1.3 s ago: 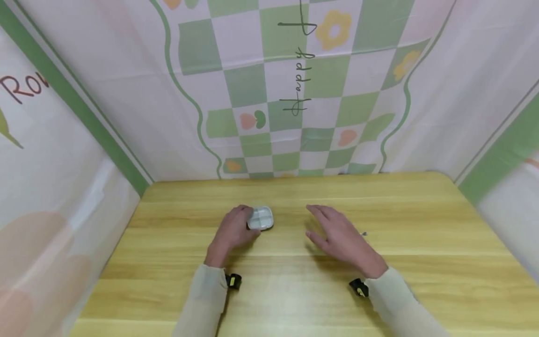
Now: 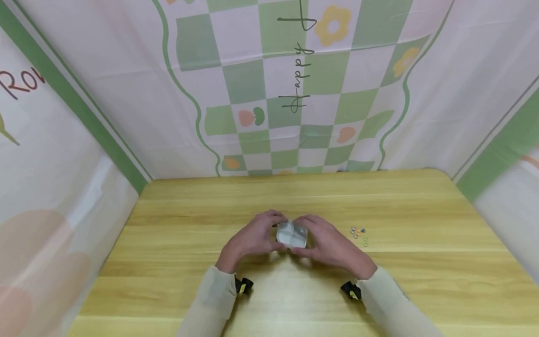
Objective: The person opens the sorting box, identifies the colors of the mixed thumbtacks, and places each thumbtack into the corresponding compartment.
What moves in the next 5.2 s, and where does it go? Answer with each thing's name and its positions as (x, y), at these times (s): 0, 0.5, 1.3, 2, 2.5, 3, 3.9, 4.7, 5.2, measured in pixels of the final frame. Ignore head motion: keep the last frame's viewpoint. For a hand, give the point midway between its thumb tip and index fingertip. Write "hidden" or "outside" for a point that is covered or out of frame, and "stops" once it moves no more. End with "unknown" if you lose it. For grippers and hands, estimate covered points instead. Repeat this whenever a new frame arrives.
white four-compartment sorting box with clear hinged lid: (291, 235) (294, 236) (291, 241) (294, 247) (292, 246) (292, 246) (292, 246) (285, 237) (283, 236)
left hand: (300, 235) (300, 235) (304, 240) (301, 242) (298, 242) (297, 247) (296, 247) (291, 240) (289, 238)
right hand: (303, 238) (305, 241) (306, 250) (305, 243) (302, 232) (303, 221) (316, 211) (352, 215) (372, 226)

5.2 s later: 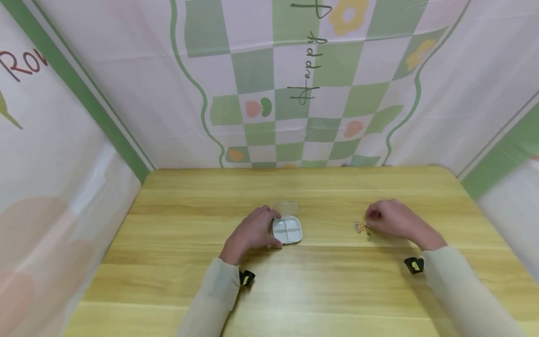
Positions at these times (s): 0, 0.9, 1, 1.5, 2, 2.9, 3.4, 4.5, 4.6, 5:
right hand: (377, 222) (375, 227) (375, 226) (368, 222) (355, 221) (321, 218) (312, 221) (306, 221) stops

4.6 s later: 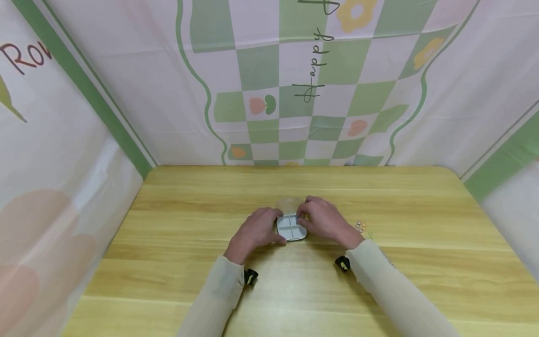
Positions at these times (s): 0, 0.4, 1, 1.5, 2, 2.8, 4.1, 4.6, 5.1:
right hand: (308, 220) (307, 221) (307, 221) (307, 221) (308, 221) (320, 220) (362, 215) (368, 218) (377, 221)

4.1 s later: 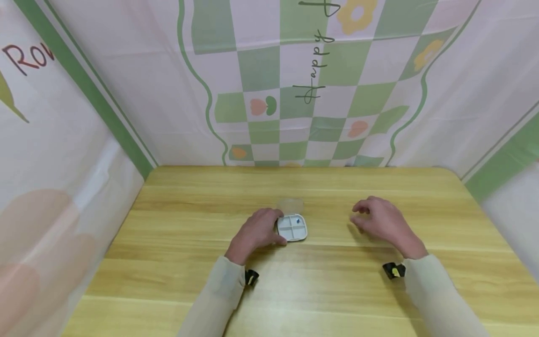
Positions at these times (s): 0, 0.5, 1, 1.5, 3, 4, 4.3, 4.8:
yellow thumbtack: (370, 234) (370, 234) (370, 234) (370, 235) (370, 235) (344, 222) (330, 221) (313, 221)
right hand: (363, 215) (369, 219) (377, 222) (381, 233) (381, 238) (356, 224) (341, 222) (325, 224)

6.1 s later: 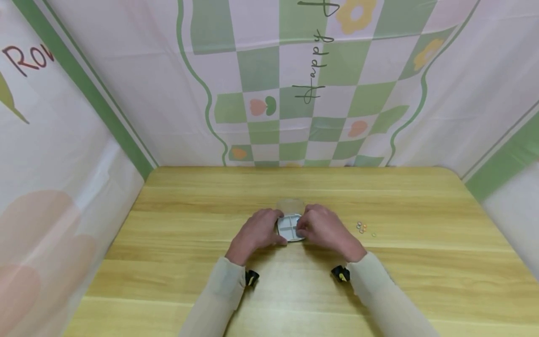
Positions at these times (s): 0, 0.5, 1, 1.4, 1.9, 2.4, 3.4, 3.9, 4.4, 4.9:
right hand: (308, 233) (307, 233) (307, 233) (306, 233) (308, 233) (325, 229) (361, 229) (369, 231) (376, 231) (382, 232)

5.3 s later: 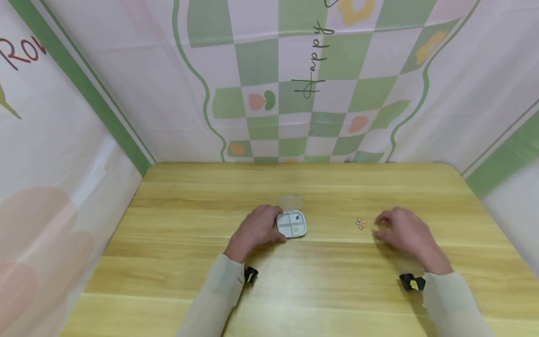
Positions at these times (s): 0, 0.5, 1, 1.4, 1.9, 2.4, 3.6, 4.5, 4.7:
yellow thumbtack: (374, 230) (373, 229) (368, 227) (357, 221) (332, 216) (316, 217) (299, 223) (297, 228) (297, 228)
right hand: (385, 230) (383, 233) (379, 229) (368, 223) (344, 218) (327, 219) (311, 226) stops

